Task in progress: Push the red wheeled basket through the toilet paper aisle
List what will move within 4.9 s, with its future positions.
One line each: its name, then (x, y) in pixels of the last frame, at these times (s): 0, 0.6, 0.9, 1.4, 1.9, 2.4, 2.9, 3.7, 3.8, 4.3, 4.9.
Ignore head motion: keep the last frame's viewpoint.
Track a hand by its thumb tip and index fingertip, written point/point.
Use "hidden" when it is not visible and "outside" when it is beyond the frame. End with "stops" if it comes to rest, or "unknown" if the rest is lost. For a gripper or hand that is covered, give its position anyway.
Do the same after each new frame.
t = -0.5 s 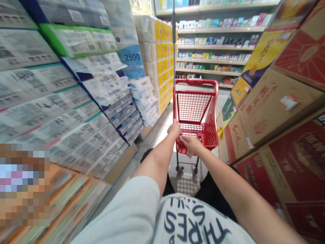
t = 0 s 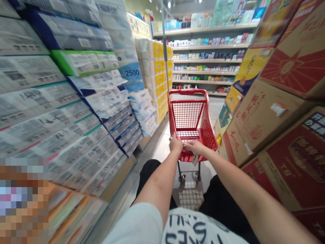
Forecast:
red shopping cart: (191, 129) (183, 125) stops
small beige cleaning cloth: (192, 153) (178, 145) (179, 145) (187, 154) (184, 153) (180, 151) (186, 157) (179, 155) (181, 156) (181, 156) (184, 157)
left hand: (178, 137)/(176, 132) (166, 134)/(165, 130) (167, 136)/(165, 131) stops
right hand: (186, 146)/(186, 149) (178, 145)/(175, 143) (179, 144)/(177, 144) (183, 145)/(183, 147) unknown

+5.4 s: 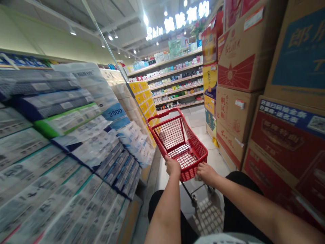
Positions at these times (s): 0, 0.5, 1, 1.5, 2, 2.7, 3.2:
red shopping cart: (178, 146) (175, 143) (173, 143) (171, 144) (171, 143) (174, 143) (185, 140)
small beige cleaning cloth: (198, 175) (199, 164) (195, 160) (198, 159) (191, 158) (185, 159) (183, 156)
left hand: (171, 160)/(167, 155) (189, 161)/(187, 164) (188, 159)/(188, 159) (187, 162)/(186, 163) (193, 163)/(188, 153) (187, 164)/(185, 163) (185, 164)/(186, 155)
right hand: (198, 176)/(198, 175) (200, 160)/(198, 161) (198, 156)/(199, 152) (202, 152)/(201, 149) (187, 147)/(185, 148) (189, 156)/(192, 159) (187, 161)/(189, 163)

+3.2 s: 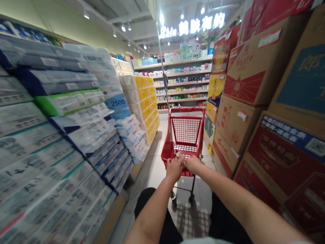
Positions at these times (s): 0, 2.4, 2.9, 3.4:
red shopping cart: (184, 142) (193, 141) stops
small beige cleaning cloth: (180, 158) (155, 160) (157, 155) (155, 159)
left hand: (180, 166)/(183, 157) (160, 164)/(157, 157) (162, 162)/(162, 154) (159, 158)/(156, 156)
right hand: (183, 163)/(185, 165) (170, 169)/(179, 163) stops

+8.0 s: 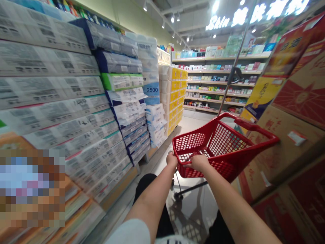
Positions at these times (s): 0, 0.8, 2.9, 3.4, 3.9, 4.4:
small beige cleaning cloth: (170, 155) (172, 146) hidden (176, 167) (174, 159) (175, 153)
left hand: (176, 153)/(178, 153) (176, 152)/(176, 145) unknown

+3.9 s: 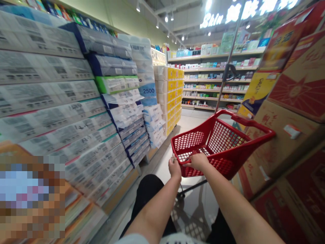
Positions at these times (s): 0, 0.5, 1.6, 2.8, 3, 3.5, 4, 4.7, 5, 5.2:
red shopping cart: (214, 146) (214, 146) (214, 146) (214, 146) (214, 146) (213, 147) (212, 150) (212, 149) (210, 148) (206, 149)
small beige cleaning cloth: (173, 158) (173, 152) (179, 155) (180, 155) (181, 155) (190, 164) (195, 165) (193, 176) (196, 177) (196, 177)
left hand: (176, 159)/(175, 157) (176, 158)/(176, 153) (181, 157)/(184, 159) (181, 155)/(181, 156) (183, 157)/(183, 158) (190, 163)/(187, 165) (196, 159)/(195, 164) (191, 155)/(190, 153) (190, 167)/(188, 164) (189, 170)/(186, 166)

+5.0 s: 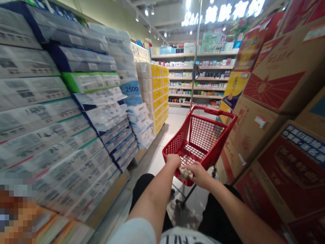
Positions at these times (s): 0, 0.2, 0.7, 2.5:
red shopping cart: (197, 143) (194, 144) (186, 143) hidden
small beige cleaning cloth: (186, 173) (186, 173) (194, 161) (189, 159)
left hand: (180, 164)/(178, 161) (179, 167)/(177, 163) (175, 156)/(172, 160) unknown
right hand: (191, 175)/(180, 170) (195, 176)/(183, 168) (198, 168)/(188, 161) (187, 162)/(186, 158)

